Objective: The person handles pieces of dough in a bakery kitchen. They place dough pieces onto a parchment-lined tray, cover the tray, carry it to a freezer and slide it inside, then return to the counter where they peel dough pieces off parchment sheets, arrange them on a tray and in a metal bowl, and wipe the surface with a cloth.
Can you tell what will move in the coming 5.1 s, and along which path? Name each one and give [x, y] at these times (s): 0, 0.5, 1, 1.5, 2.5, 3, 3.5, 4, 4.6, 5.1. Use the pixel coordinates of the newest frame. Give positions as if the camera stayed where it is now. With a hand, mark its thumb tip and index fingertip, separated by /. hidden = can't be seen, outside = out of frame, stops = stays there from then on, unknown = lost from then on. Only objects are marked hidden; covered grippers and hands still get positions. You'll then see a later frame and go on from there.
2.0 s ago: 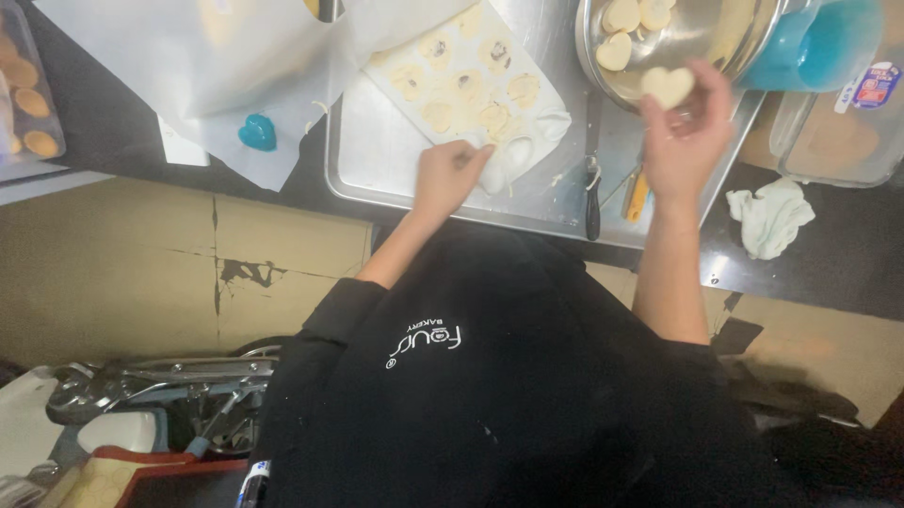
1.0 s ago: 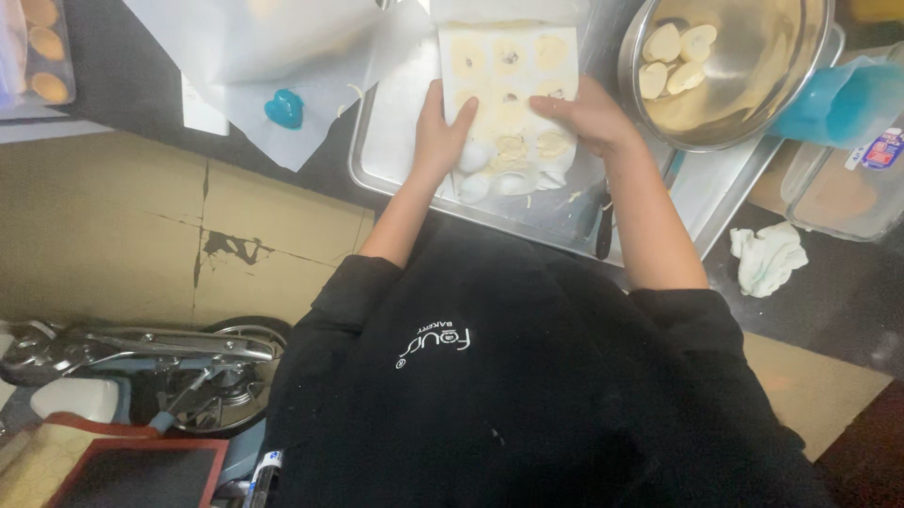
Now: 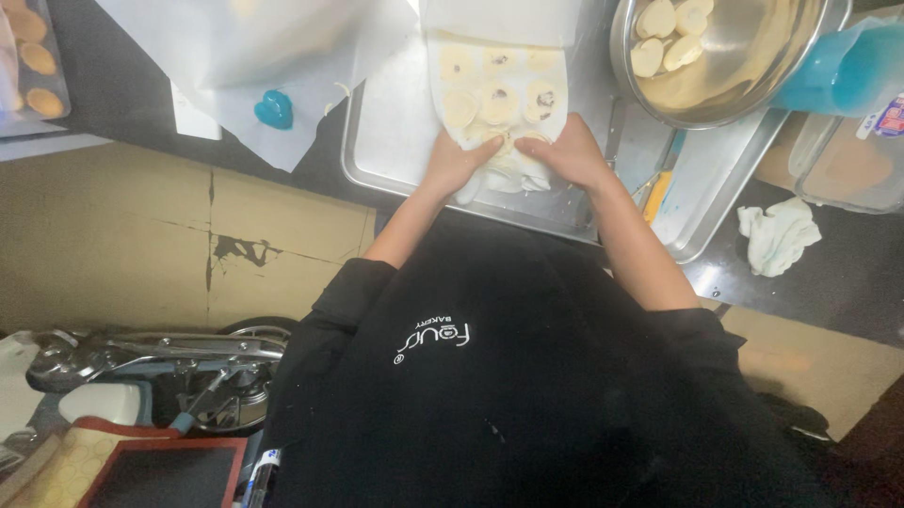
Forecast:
small parchment sheet: [497, 20] [500, 15] [496, 14] [476, 7] stops
heart-shaped dough piece: [504, 143] [508, 140] [504, 145] [509, 139] [549, 130] [547, 159] [561, 143] [583, 143] [749, 57] hidden
left hand: [499, 141]/[492, 113] [502, 141]/[494, 122] [502, 144]/[496, 113] [500, 119]/[506, 100] [462, 115]/[442, 103] [544, 147]/[549, 147] [557, 126]/[565, 135] [577, 137]/[575, 132] [571, 184]/[600, 156] [478, 145]/[470, 144]
right hand: [522, 146]/[525, 119] [522, 139]/[525, 105] [521, 133]/[519, 111] [530, 122]/[545, 98] [546, 141]/[555, 114] [532, 172]/[550, 134] [569, 172]/[593, 126] [588, 155]/[601, 134] [719, 112]/[767, 77] [546, 137]/[550, 128]

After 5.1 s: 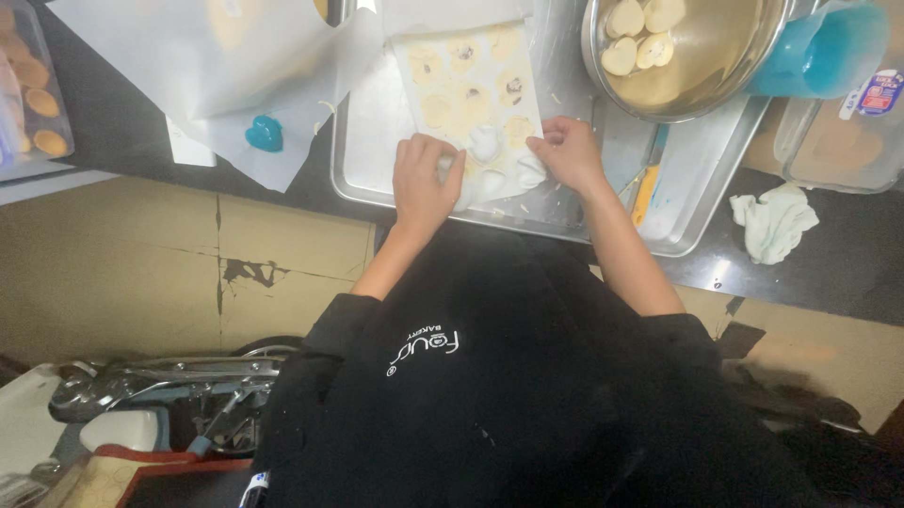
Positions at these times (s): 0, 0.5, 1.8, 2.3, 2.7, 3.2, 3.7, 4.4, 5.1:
white silicone heart mold: [475, 110] [493, 119] [509, 156] [505, 158] [500, 154] [498, 147] [511, 141] [509, 160] [515, 161]
small parchment sheet: [455, 17] [444, 22] [440, 207] stops
heart-shaped dough piece: [518, 131] hidden hidden [528, 138] [529, 118] [539, 128] [659, 64] [651, 53] [651, 53]
left hand: [462, 153]/[454, 152] [546, 127]/[562, 93] [531, 111]/[514, 108] [543, 128]/[540, 126] [544, 86]/[532, 99] [542, 78]/[511, 101] [488, 115]/[477, 96] [509, 118]/[500, 107] [517, 139]/[513, 125]
right hand: [531, 141]/[535, 132] [566, 123]/[574, 115] [540, 113]/[549, 113] [537, 114]/[536, 106] [529, 126]/[557, 93] [529, 132]/[545, 114] [645, 86]/[682, 47] [519, 137]/[526, 128] [527, 131]/[527, 126]

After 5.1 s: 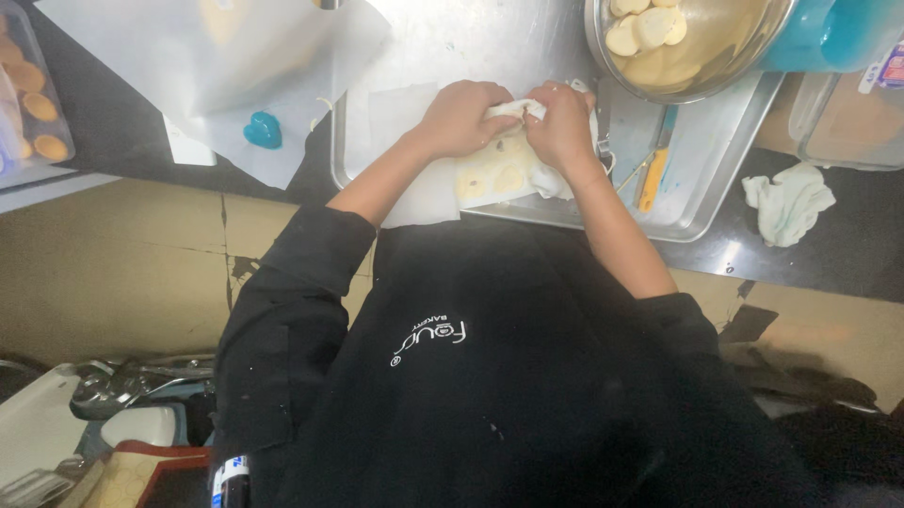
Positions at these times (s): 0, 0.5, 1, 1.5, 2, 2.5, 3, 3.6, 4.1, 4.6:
white silicone heart mold: [514, 147] [515, 128] [533, 103] [528, 123] [519, 136] [519, 136] [518, 136] [512, 135] [508, 107] [510, 95]
heart-shaped dough piece: hidden [495, 106] [498, 121] [695, 14] [695, 14] [695, 14] [695, 14] hidden hidden hidden
heart-shaped dough piece: hidden hidden hidden hidden hidden hidden hidden [502, 152] [495, 134] [493, 133]
left hand: [515, 123]/[511, 109] [507, 75]/[493, 95] [515, 71]/[496, 89] [508, 133]/[500, 113] [495, 161]/[489, 127] [501, 160]/[492, 140] [500, 160]/[491, 143] [494, 166]/[490, 147] [499, 118]/[497, 110] [496, 95]/[486, 87]
right hand: [526, 115]/[526, 110] [511, 111]/[519, 82] [494, 134]/[502, 108] [615, 110]/[628, 94] [524, 154]/[544, 111] [521, 157]/[534, 112] [519, 153]/[532, 116] [515, 140]/[526, 130] [516, 125]/[525, 88] [488, 146]/[499, 120]

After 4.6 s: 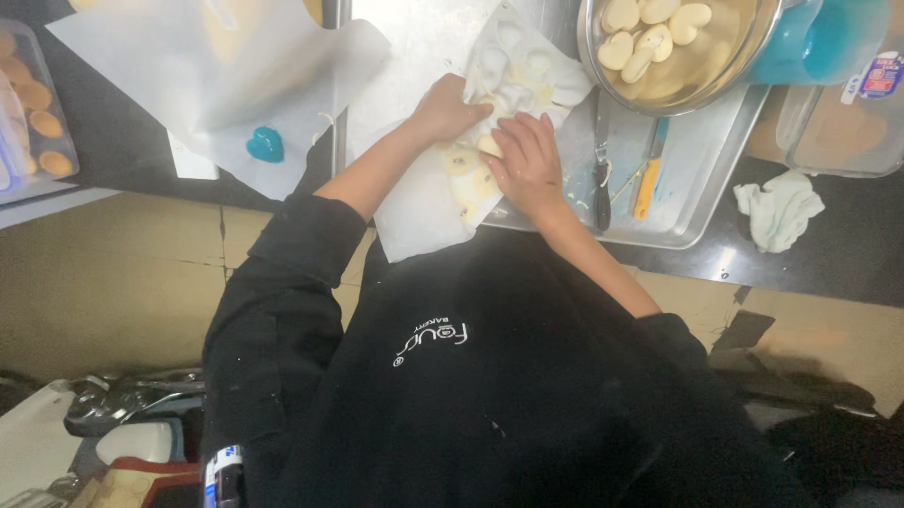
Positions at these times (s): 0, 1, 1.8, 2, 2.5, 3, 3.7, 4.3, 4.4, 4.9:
white silicone heart mold: [506, 107] [493, 93] stops
heart-shaped dough piece: [490, 144] [559, 139] [548, 179] [550, 171] [550, 156] [559, 168] [550, 169] stops
left hand: [493, 108]/[482, 100] [556, 158]/[559, 120] [550, 144]/[563, 164] [552, 169]/[566, 155] [552, 155]/[562, 139] [553, 163]/[558, 146] [559, 184]/[558, 126] [545, 194]/[566, 121] [544, 193]/[563, 120] [546, 200]/[575, 129]
right hand: [486, 157]/[496, 132] [559, 145]/[572, 116] [559, 165]/[561, 161] [564, 172]/[562, 161] [561, 166]/[561, 154] [575, 156]/[568, 153] [570, 161]/[574, 148] [554, 172]/[565, 147] [554, 167]/[562, 149] [575, 163]/[572, 157]

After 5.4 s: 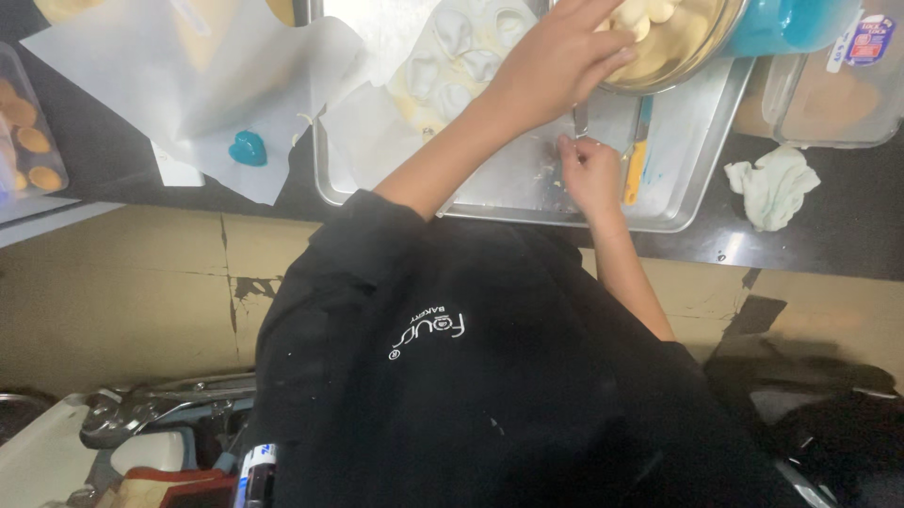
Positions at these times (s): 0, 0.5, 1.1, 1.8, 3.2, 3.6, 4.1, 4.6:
white silicone heart mold: [460, 71] [460, 87] [473, 74] [485, 91] [472, 75] [469, 72] [473, 82] [494, 93]
heart-shaped dough piece: hidden hidden hidden hidden [484, 109] [493, 113] [641, 49] [641, 49]
left hand: [618, 65]/[631, 34] [462, 105]/[411, 58] [479, 93]/[476, 82] [485, 107]/[477, 96] [473, 74]/[462, 83] [468, 62]/[463, 62] [477, 103]/[471, 72] [490, 136]/[483, 115]
right hand: [555, 135]/[552, 139] [484, 108]/[489, 104] [495, 91]/[505, 89] [486, 100]/[491, 78] [476, 122]/[492, 99] [495, 119]/[503, 98] [538, 118]/[542, 104] [505, 130]/[515, 127]

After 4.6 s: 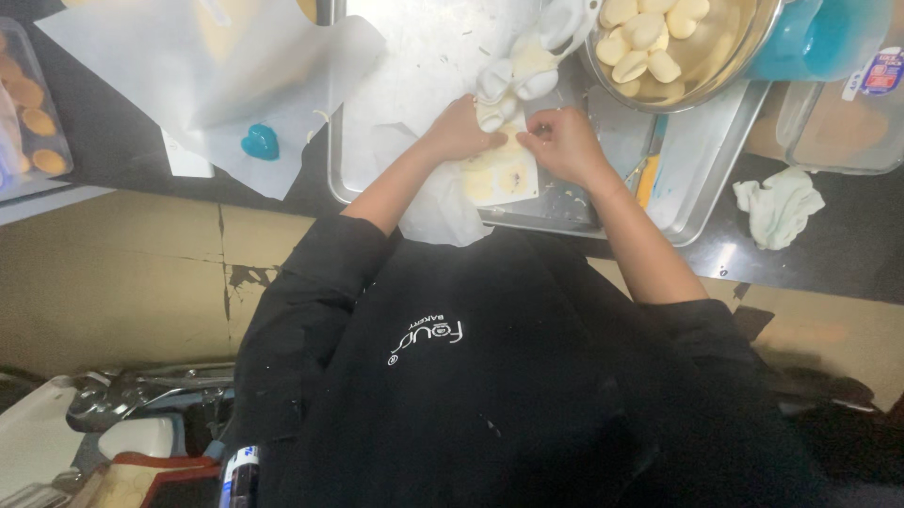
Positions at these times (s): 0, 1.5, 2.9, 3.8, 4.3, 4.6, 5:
white silicone heart mold: [514, 102] [487, 85] [488, 87] [512, 94] [508, 101] [490, 91] [489, 96]
heart-shaped dough piece: hidden [508, 107] [700, 51] hidden hidden hidden hidden
heart-shaped dough piece: hidden hidden hidden [502, 155] [503, 159] [507, 150] [520, 146]
left hand: [504, 141]/[497, 119] [502, 85]/[498, 71] [500, 97]/[494, 72] [521, 122]/[513, 86] [525, 126]/[507, 88] [518, 130]/[504, 94] [518, 134]/[522, 106]
right hand: [519, 136]/[528, 133] [523, 86]/[525, 73] [669, 56]/[725, 25] [530, 121]/[540, 87] [531, 127]/[533, 105] [525, 123]/[530, 106] [523, 118]/[529, 96]

